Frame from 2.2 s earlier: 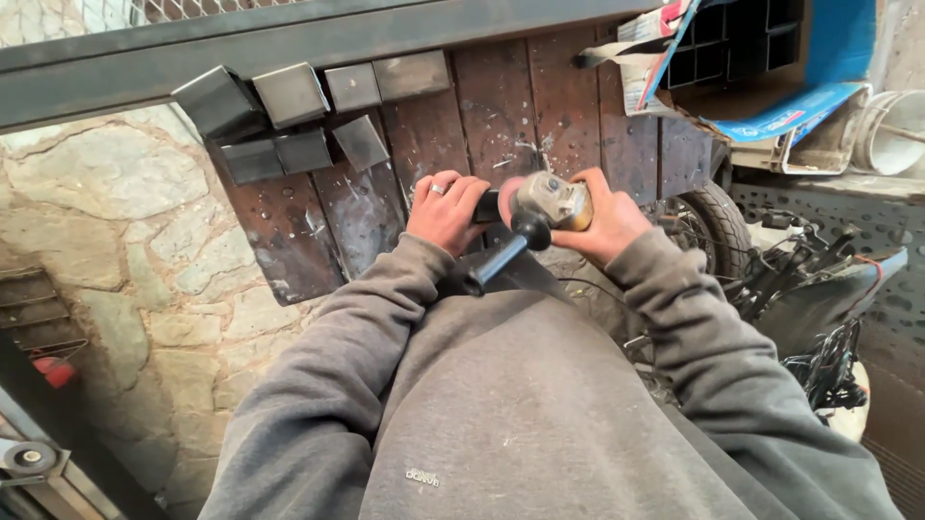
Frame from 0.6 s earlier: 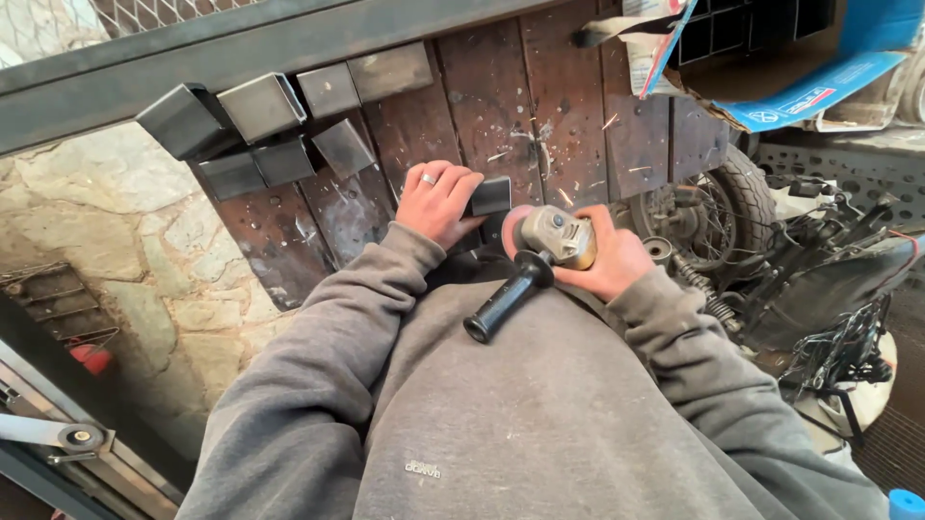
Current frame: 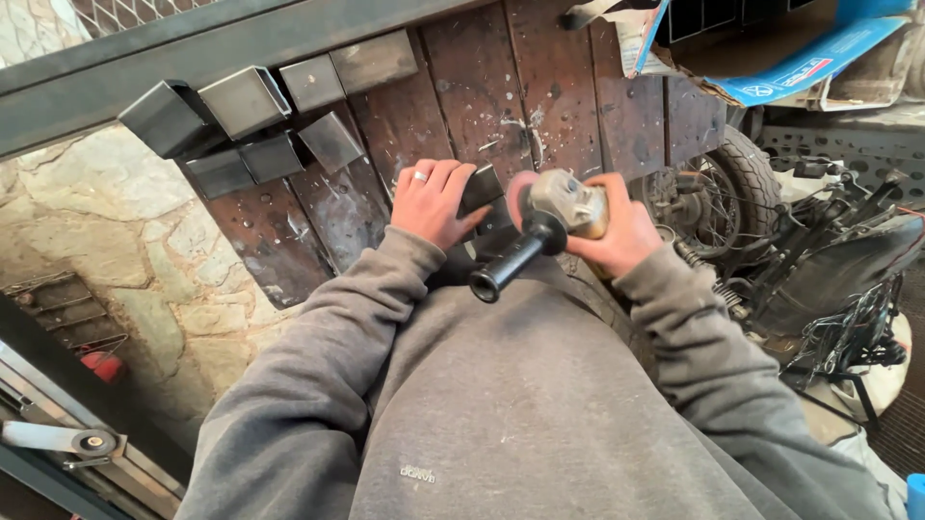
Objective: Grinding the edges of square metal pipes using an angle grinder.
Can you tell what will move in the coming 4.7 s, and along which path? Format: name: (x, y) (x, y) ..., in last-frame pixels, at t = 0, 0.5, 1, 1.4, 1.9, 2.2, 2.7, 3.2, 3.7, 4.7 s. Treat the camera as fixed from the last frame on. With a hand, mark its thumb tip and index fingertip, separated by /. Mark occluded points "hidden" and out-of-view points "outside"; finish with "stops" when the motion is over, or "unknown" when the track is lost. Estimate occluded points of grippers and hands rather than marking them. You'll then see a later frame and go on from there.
angle grinder: (564, 208) (550, 186) (567, 212) (552, 211) (545, 197) (551, 225) (544, 194) (568, 229) (554, 173) (550, 193)
left hand: (483, 213)/(472, 167) (479, 226)/(476, 186) (478, 224)/(476, 187) (479, 222)/(475, 184) (475, 221)/(474, 172) (474, 216)/(472, 171) (474, 217)/(473, 167) (482, 205)/(469, 176) (483, 206)/(480, 164) (479, 219)/(482, 171)
right hand: (560, 238)/(594, 181) (558, 221)/(571, 160) (571, 247)/(586, 187) (555, 244)/(576, 185) (541, 232)/(571, 173) (552, 261)/(575, 201) (542, 233)/(570, 172) (565, 262)/(599, 206) (550, 210)/(580, 154) (549, 221)/(579, 164)

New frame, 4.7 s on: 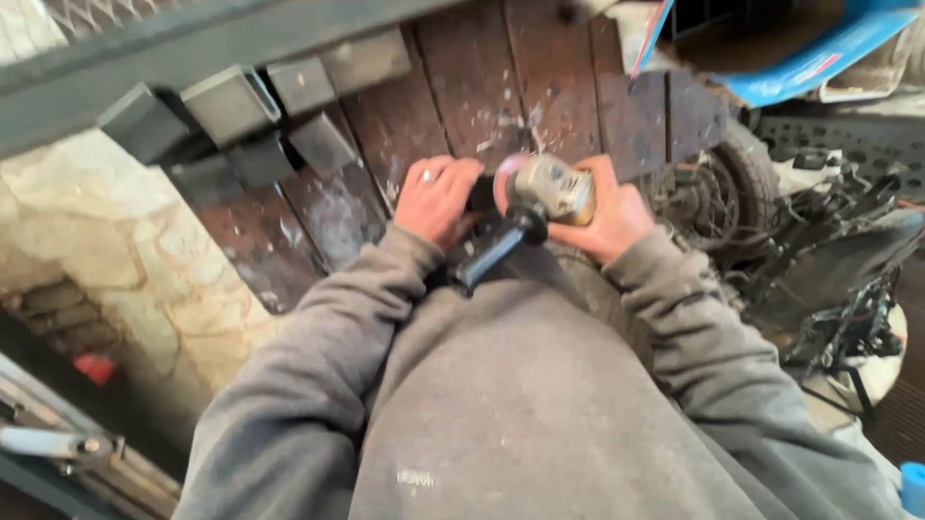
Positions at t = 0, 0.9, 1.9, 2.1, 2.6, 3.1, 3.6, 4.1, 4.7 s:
angle grinder: (551, 192) (568, 200) (579, 232) (581, 238) (572, 232) (609, 227) (709, 248) (668, 226) (655, 218)
short square steel tube: (481, 192) (490, 175) (486, 189) (501, 187) (493, 192) (481, 194) (589, 94) outside outside
left hand: (478, 219)/(481, 170) (491, 201)/(482, 152) (487, 212)/(485, 164) (503, 212)/(508, 159) (503, 207)/(500, 163) (477, 213)/(480, 171) (596, 124)/(560, 76) (746, 34)/outside (722, 37)/outside
right hand: (550, 221)/(580, 162) (562, 231)/(601, 177) (569, 264)/(604, 217) (573, 267)/(607, 220) (563, 266)/(599, 213) (594, 261)/(634, 214) (699, 244)/(727, 226) (672, 216)/(672, 213) (651, 212)/(667, 207)

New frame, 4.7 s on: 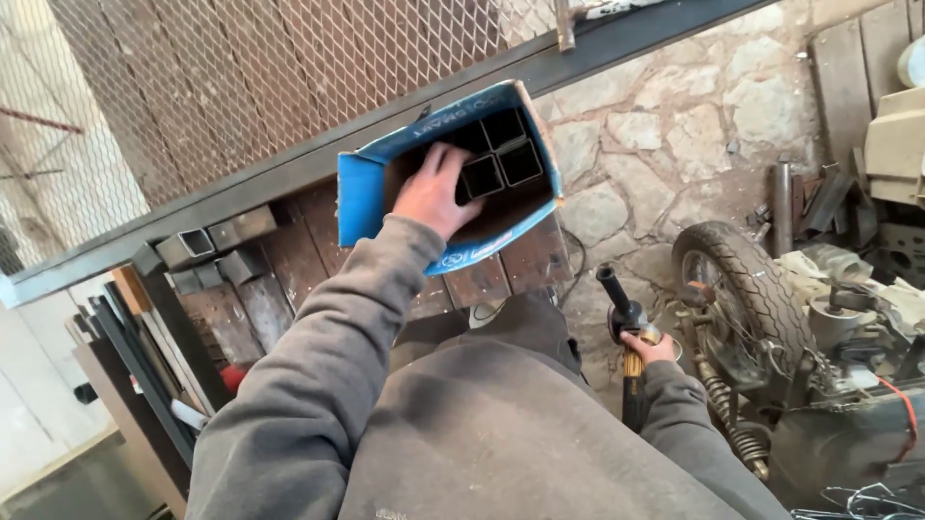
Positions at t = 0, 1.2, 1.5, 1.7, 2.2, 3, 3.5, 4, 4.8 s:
angle grinder: (634, 341) (590, 346) hidden hidden hidden (458, 383) (411, 376) (373, 334) (391, 344)
short square steel tube: (241, 264) (241, 264) (246, 260) (283, 278) (315, 299) (353, 313) (364, 307) (366, 312) (359, 311)
left hand: (480, 206)/(466, 156) (197, 270)/(165, 252) (241, 276)/(212, 257) (263, 286)/(261, 267) (313, 339)/(282, 289) (351, 334)/(331, 311) (352, 333)/(341, 300) (355, 329)/(344, 301) (336, 313)/(332, 292)
right hand: (622, 334)/(659, 331) (554, 338)/(605, 331) (521, 348)/(570, 341) (519, 365)/(566, 356) (576, 383)/(609, 369) (450, 413)/(479, 370) (397, 399)/(433, 364) (367, 362)/(392, 317) (383, 373)/(413, 329)

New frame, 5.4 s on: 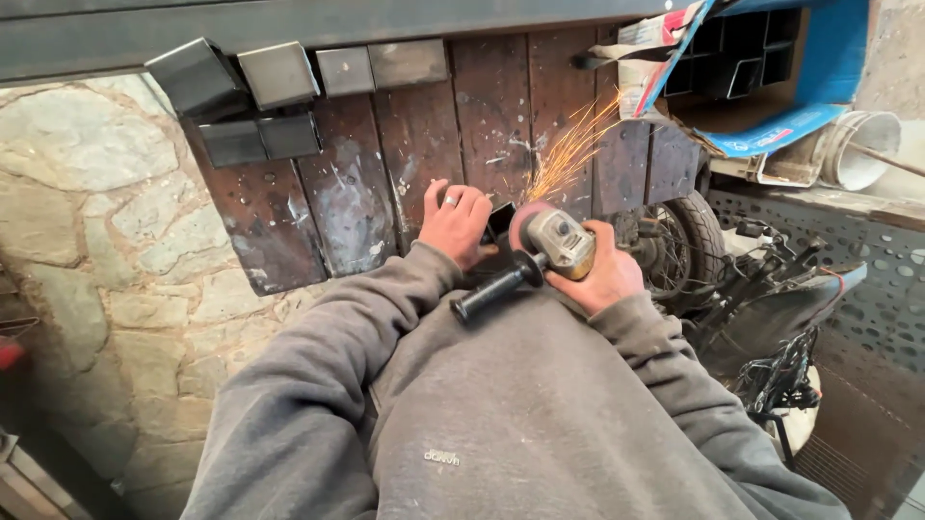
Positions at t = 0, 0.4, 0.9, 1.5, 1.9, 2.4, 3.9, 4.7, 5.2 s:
angle grinder: (555, 241) (545, 236) (547, 238) (554, 239) (555, 237) (576, 239) (561, 229) (546, 262) (551, 257)
short square steel tube: (499, 221) (496, 222) (497, 222) (498, 213) (492, 226) (489, 207) (498, 188) (495, 200) (497, 207)
left hand: (493, 248)/(486, 208) (492, 243)/(488, 199) (490, 245)/(486, 206) (491, 249)/(484, 200) (488, 240)/(483, 201) (480, 229)/(486, 189) (490, 213)/(492, 174) (485, 223)/(495, 177) (496, 223)/(496, 188)
right hand: (549, 276)/(588, 225) (542, 271)/(580, 218) (541, 273)/(580, 218) (550, 269)/(582, 217) (557, 267)/(585, 214) (567, 273)/(601, 218) (546, 262)/(601, 208) (538, 293)/(579, 240) (538, 291)/(583, 240)

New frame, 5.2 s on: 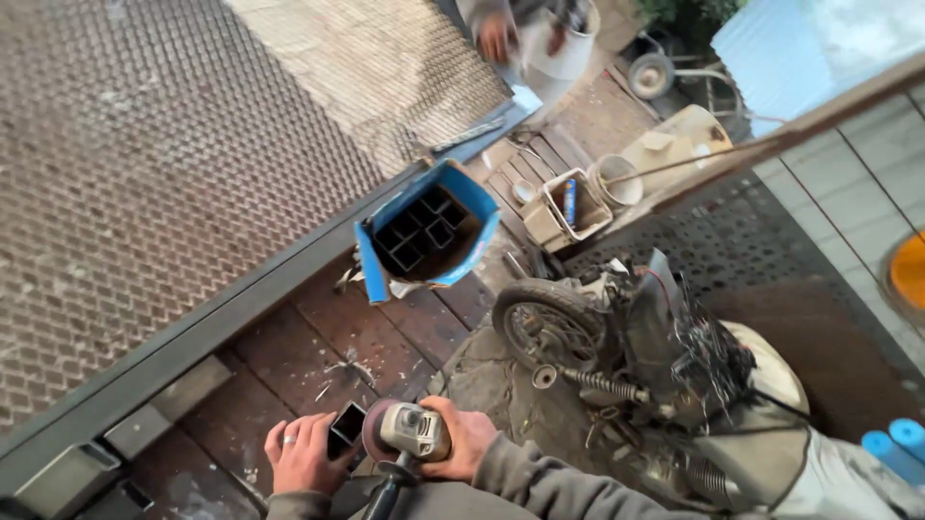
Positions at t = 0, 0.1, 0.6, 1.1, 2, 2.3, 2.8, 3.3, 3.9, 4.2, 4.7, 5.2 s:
angle grinder: (412, 433) (415, 424) (397, 415) (413, 424) (404, 400) (423, 412) (411, 405) (410, 397) (428, 421) (409, 433) (381, 428) (390, 425)
left hand: (355, 440)/(332, 415) (363, 444)/(337, 405) (350, 450)/(331, 413) (353, 447)/(335, 412) (354, 451)/(334, 415) (354, 452)/(335, 415) (354, 454)/(334, 414) (353, 450)/(332, 413) (357, 459)/(332, 410) (344, 458)/(332, 416) (344, 459)/(330, 418) (340, 453)/(328, 418)
right hand: (423, 469)/(426, 400) (433, 463)/(436, 395) (407, 445)/(410, 381) (426, 457)/(425, 391) (413, 425)/(409, 376) (432, 435)/(425, 388) (422, 430)/(412, 383) (420, 414)/(408, 375) (436, 445)/(431, 396) (417, 465)/(419, 403) (393, 459)/(389, 395) (403, 457)/(401, 391)

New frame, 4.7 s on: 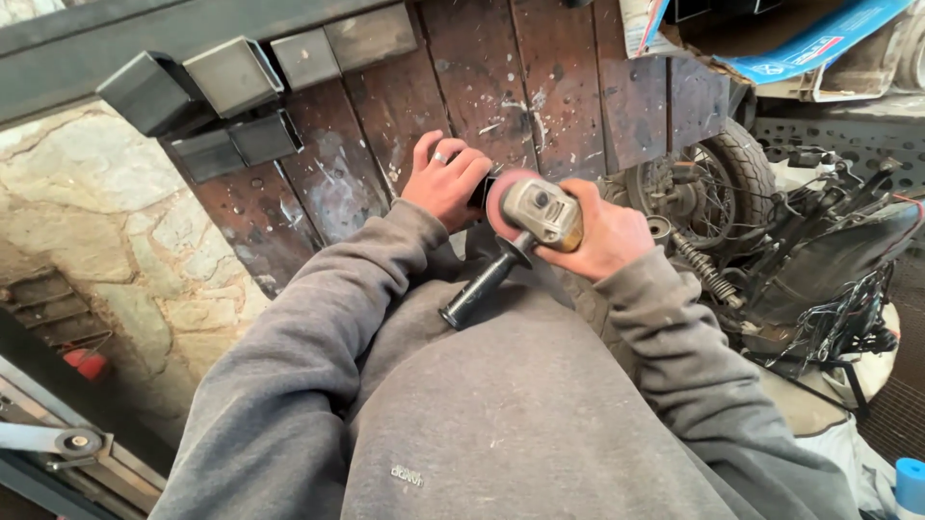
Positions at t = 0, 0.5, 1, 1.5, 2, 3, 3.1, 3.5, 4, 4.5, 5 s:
angle grinder: (541, 212) (551, 215) (560, 215) (563, 222) (547, 231) (550, 209) (550, 217) (566, 220) (568, 243) (573, 230) (573, 223)
left hand: (478, 212)/(487, 166) (476, 204)/(484, 165) (475, 212)/(483, 174) (476, 209)/(481, 173) (482, 205)/(480, 173) (481, 209)/(484, 174) (482, 206)/(482, 173) (483, 206)/(481, 173) (482, 193)/(480, 173) (488, 189)/(482, 170) (489, 210)/(508, 166)
right hand: (538, 249)/(567, 182) (549, 254)/(583, 187) (557, 254)/(591, 191) (557, 258)/(592, 194) (544, 267)/(577, 205) (544, 247)/(585, 187) (543, 253)/(583, 191) (561, 252)/(587, 202) (568, 270)/(584, 221) (573, 257)/(590, 206) (567, 263)/(601, 197)

